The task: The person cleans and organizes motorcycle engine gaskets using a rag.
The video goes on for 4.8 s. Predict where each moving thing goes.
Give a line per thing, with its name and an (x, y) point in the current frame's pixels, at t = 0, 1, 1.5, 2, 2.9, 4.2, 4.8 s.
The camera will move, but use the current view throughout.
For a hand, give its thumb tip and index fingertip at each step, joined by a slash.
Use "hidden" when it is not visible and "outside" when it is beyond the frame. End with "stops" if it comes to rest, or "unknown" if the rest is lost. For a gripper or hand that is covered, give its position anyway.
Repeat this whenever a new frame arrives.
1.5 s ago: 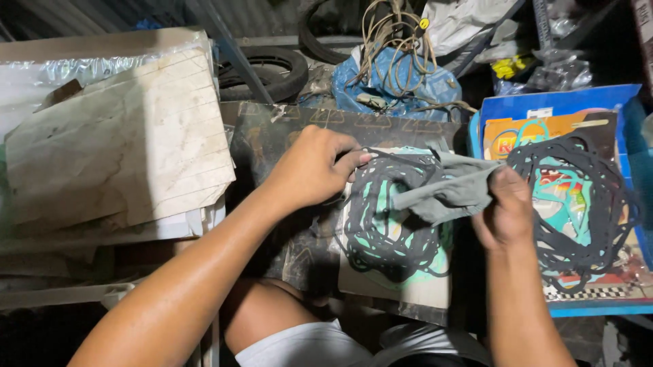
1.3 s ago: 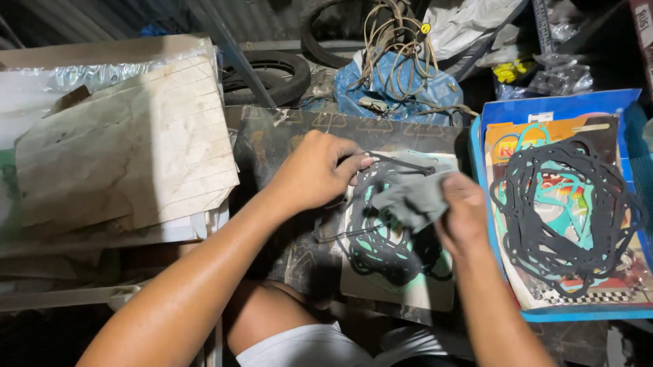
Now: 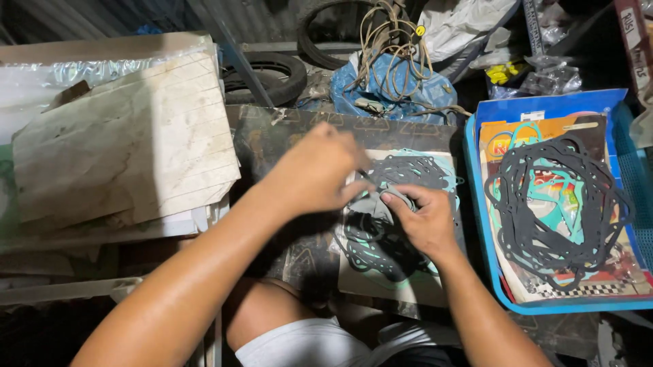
gray cloth rag: (380, 205) (386, 194) (393, 197) (395, 196) (396, 184) (454, 270) (637, 280)
thin black engine gasket: (362, 189) (353, 184) (369, 189) (374, 189) (377, 181) (431, 227) (634, 252)
left hand: (369, 193)/(362, 172) (370, 188)/(366, 181) (376, 190)/(363, 174) (371, 164)/(364, 163) (368, 157)/(369, 155) (422, 221)/(417, 213) (595, 264)/(633, 250)
right hand: (385, 198)/(386, 192) (397, 189)/(398, 183) (399, 192)/(402, 186) (405, 193)/(408, 191) (409, 180)/(412, 177) (460, 241)/(448, 222) outside

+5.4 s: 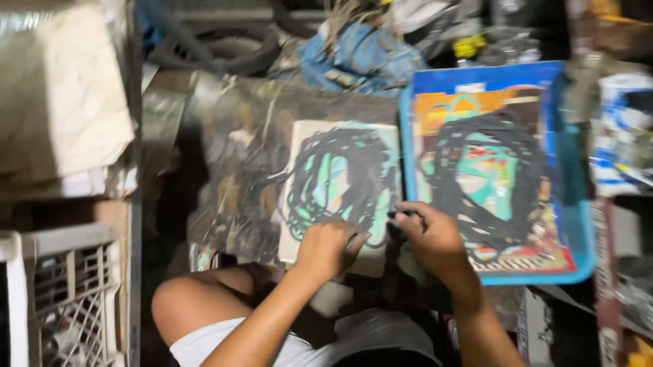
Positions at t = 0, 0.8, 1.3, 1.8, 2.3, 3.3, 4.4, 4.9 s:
gray cloth rag: (410, 257) (356, 241) (363, 178) (391, 159) (237, 154) (293, 156) (292, 161) (411, 160)
thin black engine gasket: (375, 226) (332, 209) (304, 170) (292, 168) (268, 181) (288, 175) (288, 173) (310, 165)
left hand: (367, 237)/(355, 237) (337, 216)/(323, 214) (306, 173)/(291, 169) (253, 157)/(251, 175) (258, 178)/(258, 173) (269, 174)/(273, 171) (258, 170)/(271, 162) (258, 158)/(264, 152)
right hand: (402, 218)/(400, 209) (357, 220)/(362, 202) (385, 189)/(394, 159) (432, 148)/(436, 114) (257, 177)/(242, 139) (299, 170)/(301, 149) (297, 178)/(296, 163) (407, 158)/(408, 155)

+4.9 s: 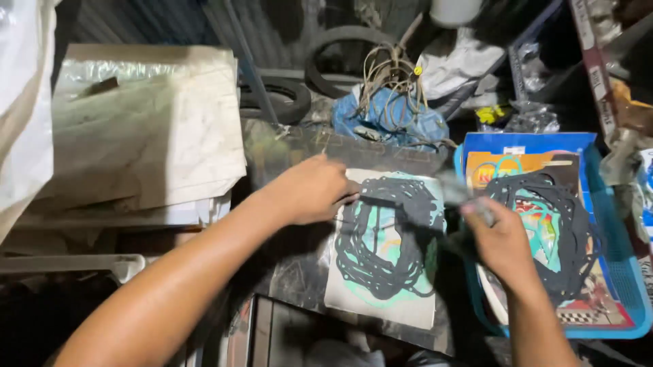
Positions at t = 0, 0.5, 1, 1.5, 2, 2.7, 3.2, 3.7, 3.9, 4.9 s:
gray cloth rag: (461, 206) (359, 199) (413, 220) (388, 252) (388, 248) (404, 254) (404, 257) (403, 259) (406, 258) (408, 245)
thin black engine gasket: (388, 209) (356, 224) (374, 219) (373, 253) (378, 244) (391, 245) (391, 236) (386, 240) (389, 248) (391, 232)
left hand: (345, 202)/(347, 198) (341, 218)/(346, 211) (338, 225)/(346, 212) (356, 248)/(370, 239) (361, 240)/(362, 231) (387, 246)/(378, 235) (384, 233)/(372, 228) (377, 234)/(368, 225) (380, 246)/(382, 240) (374, 232)/(379, 225)
right hand: (459, 204)/(457, 202) (372, 216)/(382, 177) (430, 227)/(440, 192) (378, 251)/(385, 242) (390, 247)/(398, 240) (407, 248)/(417, 230) (408, 247)/(411, 238) (407, 249)/(413, 244) (401, 251)/(404, 243) (409, 248)/(413, 230)

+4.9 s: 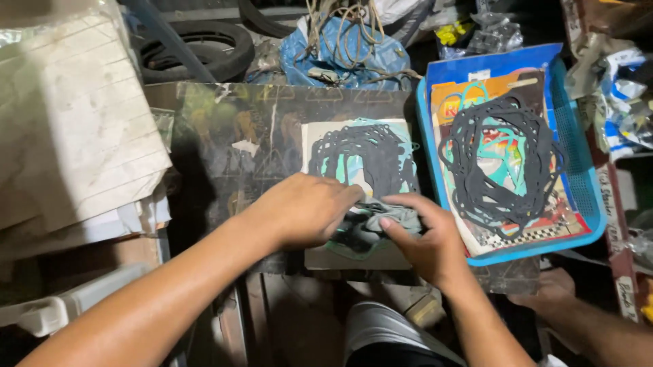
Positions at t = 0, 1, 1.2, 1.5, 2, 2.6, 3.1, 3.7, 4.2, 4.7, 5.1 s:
gray cloth rag: (382, 220) (382, 213) (386, 218) (387, 222) (396, 212) (395, 211) (388, 194) (385, 212) (410, 211) (380, 218) (372, 223)
thin black engine gasket: (362, 208) (362, 201) (357, 200) (360, 210) (361, 206) (366, 201) (364, 183) (357, 193) (363, 189) (359, 187) (352, 212)
left hand: (343, 211)/(348, 201) (349, 204)/(345, 199) (341, 190)/(337, 187) (344, 202)/(344, 184) (325, 212)/(327, 204) (334, 206)/(331, 195) (338, 195)/(328, 186) (340, 183)/(339, 168) (336, 167)/(326, 156) (337, 163)/(338, 144) (349, 214)/(343, 206)
right hand: (383, 223)/(387, 202) (371, 209)/(376, 199) (382, 215)/(388, 206) (382, 224)/(386, 216) (392, 218)/(394, 205) (388, 214)/(394, 200) (386, 190)/(390, 181) (374, 208)/(376, 200) (399, 209)/(402, 199) (377, 211)/(380, 206) (362, 222)/(367, 215)

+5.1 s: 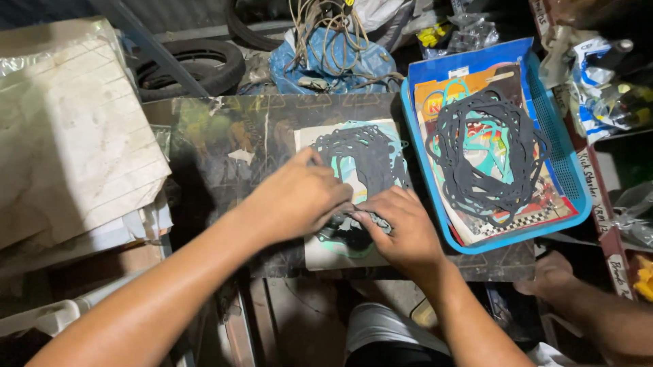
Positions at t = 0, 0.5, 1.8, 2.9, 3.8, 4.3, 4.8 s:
gray cloth rag: (367, 219) (409, 198) (371, 217) (360, 211) (368, 201) (366, 207) (380, 200)
thin black engine gasket: (347, 209) (358, 194) (348, 189) (346, 201) (357, 189) (348, 199) (352, 186)
left hand: (344, 211)/(338, 204) (325, 186)/(318, 179) (322, 176)/(317, 162) (338, 203)/(330, 198) (341, 194)/(334, 184) (341, 214)/(337, 190) (321, 182)/(315, 173)
right hand: (357, 218)/(362, 211) (423, 186)/(422, 180) (378, 198)/(375, 186) (369, 214)/(366, 173) (371, 201)/(382, 176) (362, 211)/(367, 178) (376, 202)/(387, 178)

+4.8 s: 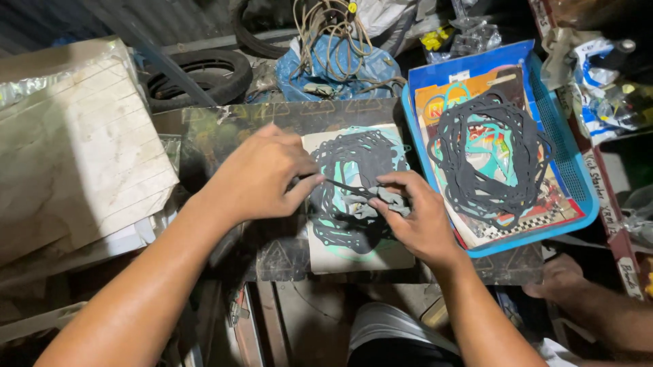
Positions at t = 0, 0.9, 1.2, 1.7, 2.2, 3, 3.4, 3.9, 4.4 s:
gray cloth rag: (375, 202) (389, 200) (364, 203) (375, 195) (404, 182) (370, 181) (370, 192) stops
thin black engine gasket: (349, 190) (352, 189) (345, 202) (350, 191) (354, 189) (346, 182) (380, 187) (477, 155) (477, 155)
left hand: (317, 186)/(311, 177) (326, 198)/(313, 192) (336, 209)/(332, 199) (343, 200)/(331, 195) (337, 197)/(322, 193) (331, 191)/(321, 182) (365, 196)/(363, 187) (393, 208)/(440, 186) (310, 214)/(306, 200)
right hand: (373, 204)/(382, 180) (388, 204)/(392, 188) (379, 216)/(365, 196) (382, 186)/(373, 176) (427, 180)/(419, 173) (381, 207)/(389, 176) (435, 203)/(439, 191) (507, 220)/(523, 192) (369, 222)/(366, 196)

